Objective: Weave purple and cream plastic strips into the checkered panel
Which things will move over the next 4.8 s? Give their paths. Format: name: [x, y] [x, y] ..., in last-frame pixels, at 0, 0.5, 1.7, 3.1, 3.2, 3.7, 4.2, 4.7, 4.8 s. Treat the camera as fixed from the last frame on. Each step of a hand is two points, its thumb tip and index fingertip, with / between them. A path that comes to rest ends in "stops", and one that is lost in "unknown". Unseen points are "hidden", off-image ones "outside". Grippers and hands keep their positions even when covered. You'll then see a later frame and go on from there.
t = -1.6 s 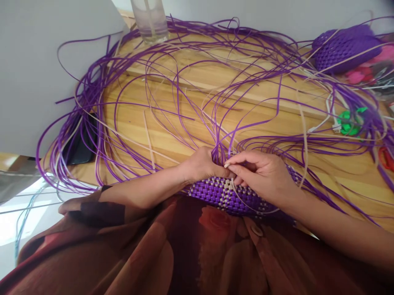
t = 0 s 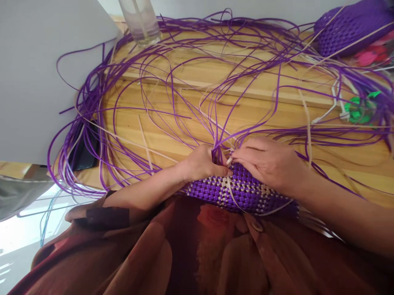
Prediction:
purple and cream checkered woven panel: [243, 188] [243, 190] [240, 186] [238, 189] [238, 190] [229, 192] [236, 183] [241, 186] [241, 187]
cream plastic strip: [231, 192] [231, 192] [229, 192] [232, 192] [232, 193] [230, 181] [235, 191] [242, 173] [244, 178]
left hand: [234, 174]/[225, 169] [233, 171]/[225, 167] [232, 165]/[226, 167] stops
right hand: [240, 159]/[233, 160] [232, 163]/[229, 165] [252, 167]/[235, 169] [244, 175]/[244, 179] [246, 175]/[242, 175] [249, 194]/[234, 198] [246, 203]/[244, 198] [282, 191]/[258, 180] [283, 194]/[256, 189]

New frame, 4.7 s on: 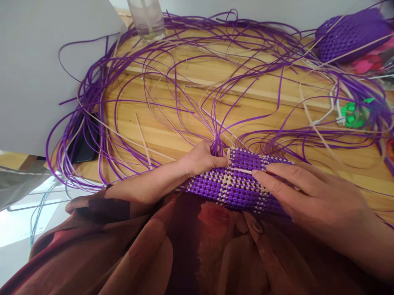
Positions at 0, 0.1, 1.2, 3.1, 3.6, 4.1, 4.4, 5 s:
cream plastic strip: [243, 170] [245, 175] [233, 152] [234, 152] [232, 145] [234, 144] [231, 152] [228, 169]
left hand: [232, 163]/[224, 162] [233, 163]/[224, 162] [237, 165]/[225, 163] [235, 164]/[225, 162] [235, 163]/[225, 161] [237, 164]/[225, 162] [236, 166]/[226, 162] [236, 161]/[234, 155]
right hand: [281, 188]/[259, 177] [282, 191]/[257, 186] [256, 167]/[255, 169] unknown

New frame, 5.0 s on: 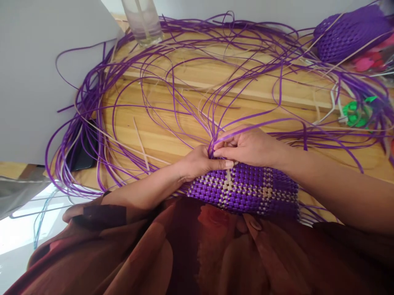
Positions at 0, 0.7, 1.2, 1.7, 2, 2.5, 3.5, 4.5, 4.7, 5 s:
purple and cream checkered woven panel: [245, 188] [246, 188] [248, 190] [246, 190] [246, 190] [247, 189] [245, 190] [243, 179] stops
cream plastic strip: [228, 174] [230, 169] [229, 169] [228, 169] [229, 169] [229, 170] [230, 172] [233, 188] stops
left hand: [236, 166]/[235, 158] [232, 163]/[228, 157] [226, 167]/[223, 165] [227, 167]/[221, 167] [226, 168]/[221, 165] [227, 169]/[222, 166] [228, 170]/[223, 167] [227, 171]/[222, 168] [228, 169]/[223, 169] [229, 172]/[226, 170]
right hand: [217, 152]/[213, 155] [216, 146]/[215, 149] [234, 161]/[230, 164] [233, 160]/[232, 164] [233, 160]/[232, 164] [231, 163]/[229, 165] [236, 163]/[230, 157] [239, 201]/[243, 209] [242, 204]/[241, 206] [237, 197]/[238, 203]

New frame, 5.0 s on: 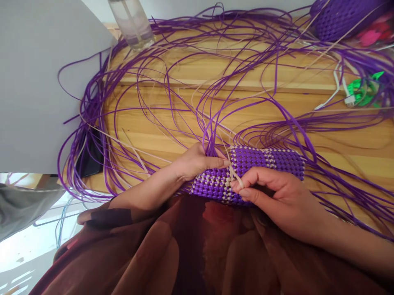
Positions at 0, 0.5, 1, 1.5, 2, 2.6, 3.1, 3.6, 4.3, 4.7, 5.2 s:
purple and cream checkered woven panel: [245, 168] [244, 167] [240, 168] [240, 167] [239, 166] [246, 183] [247, 178] [246, 178] [244, 179] [241, 190] [244, 183]
cream plastic strip: [238, 179] [240, 173] [235, 171] [234, 171] [231, 171] [234, 179] [230, 129] [229, 128] [228, 141] [229, 141] hidden
left hand: [231, 165]/[227, 164] [231, 158]/[226, 162] [228, 167]/[225, 162] [227, 161]/[225, 161] [226, 162]/[224, 162] [228, 164]/[226, 163] [229, 164]/[225, 163] [233, 161]/[224, 162] [221, 174]/[225, 169] [222, 173]/[222, 166] [224, 172]/[223, 167]
right hand: [240, 189]/[241, 195] [239, 181]/[240, 186] [234, 178]/[239, 186] [233, 181]/[238, 188] [230, 178]/[235, 185] [228, 145]/[228, 151] [234, 94]/[233, 100] [229, 83]/[234, 82] [238, 135]/[238, 138] [227, 152]/[231, 156] unknown

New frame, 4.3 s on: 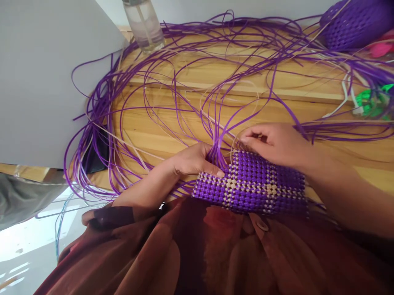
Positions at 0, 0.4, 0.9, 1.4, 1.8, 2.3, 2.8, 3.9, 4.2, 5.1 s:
purple and cream checkered woven panel: [249, 184] [245, 195] [248, 189] [249, 187] [245, 191] [245, 190] [245, 197] [245, 193] stops
purple plastic strip: hidden hidden hidden hidden [231, 155] [240, 157] [236, 167] [235, 173] [236, 172] [232, 182]
left hand: [225, 179]/[229, 173] [226, 177]/[226, 170] [228, 177]/[227, 172] [228, 175]/[227, 170] [228, 175]/[225, 168] [229, 176]/[228, 172] [231, 177]/[228, 171] [234, 175]/[222, 169] [235, 174]/[225, 169] [232, 174]/[225, 167]
right hand: [244, 140]/[243, 143] [232, 157]/[236, 160] unknown

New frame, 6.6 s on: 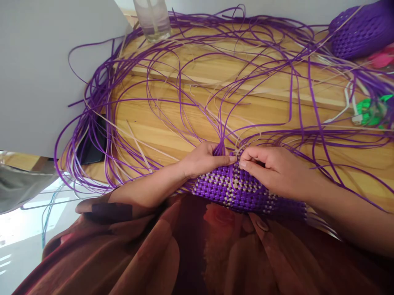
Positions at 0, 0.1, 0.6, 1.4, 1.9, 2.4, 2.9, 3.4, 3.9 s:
purple plastic strip: [231, 174] [232, 175] [231, 177] [245, 171] [239, 158] [242, 156] [235, 161] [234, 155] [233, 158]
left hand: [240, 161]/[231, 163] [240, 162]/[231, 162] [239, 165]/[229, 162] [236, 166]/[229, 165] [240, 162]/[233, 164] [242, 168]/[228, 166] [240, 169]/[228, 166] stops
right hand: [242, 164]/[246, 171] [242, 163]/[249, 173] [246, 165]/[255, 173] [271, 186]/[255, 183] [240, 154]/[238, 158] [254, 159]/[252, 158] [242, 177]/[239, 184] [235, 152]/[232, 150] [239, 158]/[234, 159]

